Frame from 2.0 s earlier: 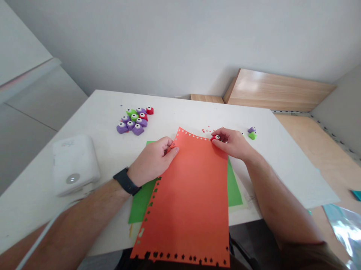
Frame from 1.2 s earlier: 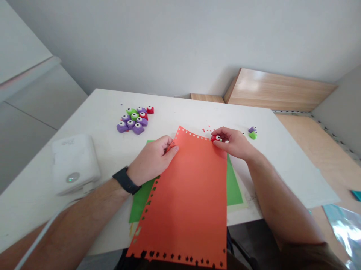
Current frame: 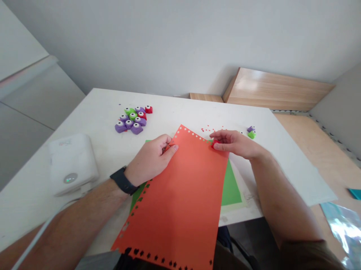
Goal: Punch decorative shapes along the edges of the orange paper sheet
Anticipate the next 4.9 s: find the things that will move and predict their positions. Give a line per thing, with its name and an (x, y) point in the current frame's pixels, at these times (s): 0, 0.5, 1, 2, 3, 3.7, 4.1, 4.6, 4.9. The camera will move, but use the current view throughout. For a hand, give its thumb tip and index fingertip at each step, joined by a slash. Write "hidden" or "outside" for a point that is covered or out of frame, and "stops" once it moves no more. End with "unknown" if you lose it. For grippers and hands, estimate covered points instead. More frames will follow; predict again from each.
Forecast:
right hand: (215, 147)/(210, 139) (217, 146)/(212, 140) (217, 142)/(211, 143) (217, 140)/(211, 141) (214, 141)/(211, 141) (218, 138)/(212, 137) stops

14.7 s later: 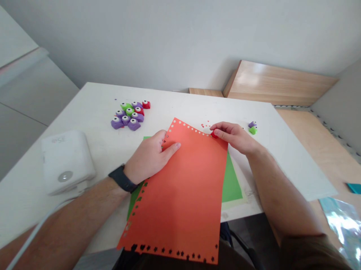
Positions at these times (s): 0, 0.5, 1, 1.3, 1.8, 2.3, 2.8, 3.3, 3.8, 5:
orange paper sheet with punched edges: (182, 190) (183, 191) (183, 192) (183, 192) (180, 194) (181, 195) (172, 193) (167, 196) (166, 197) (169, 195)
left hand: (179, 144)/(167, 147) (181, 146)/(169, 148) (182, 147)/(169, 148) (181, 147)/(169, 148) (182, 148)/(173, 138) (197, 153)/(187, 145) (219, 168)/(210, 162) (217, 175)/(215, 176) (223, 178)/(210, 176) (179, 149)/(173, 145)
right hand: (215, 131)/(211, 130) (214, 130)/(211, 134) (214, 131)/(213, 136) (214, 131)/(212, 134) (213, 134)/(211, 135) (211, 131)/(212, 133) (207, 138)/(209, 138) (208, 135)/(209, 138) (211, 129)/(211, 139) (209, 137)/(211, 132)

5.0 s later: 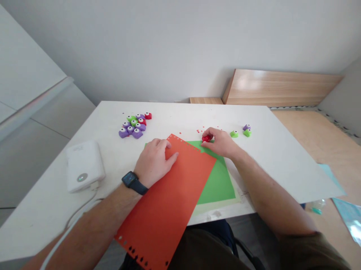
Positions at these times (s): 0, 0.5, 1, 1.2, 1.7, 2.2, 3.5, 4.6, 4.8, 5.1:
left hand: (175, 153)/(170, 149) (173, 154)/(168, 147) (172, 154)/(168, 145) (172, 154)/(168, 146) (172, 153)/(167, 148) (168, 147)/(164, 144) (163, 142)/(159, 139) stops
right hand: (203, 141)/(204, 136) (203, 139)/(204, 135) (206, 127)/(207, 130) (206, 127)/(206, 132) (208, 123)/(204, 133) (208, 124)/(205, 134) (204, 142)/(202, 141) stops

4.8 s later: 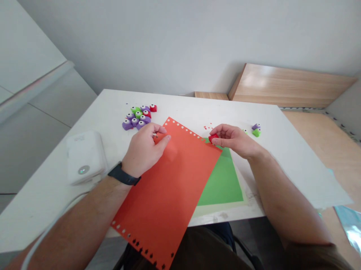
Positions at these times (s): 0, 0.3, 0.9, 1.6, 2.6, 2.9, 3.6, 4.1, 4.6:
right hand: (213, 141)/(212, 135) (213, 141)/(212, 135) (213, 141)/(213, 135) (212, 144)/(212, 138) (213, 152)/(213, 145) (211, 149)/(210, 144) (216, 141)/(213, 138) (219, 127)/(216, 136) (220, 126)/(216, 137)

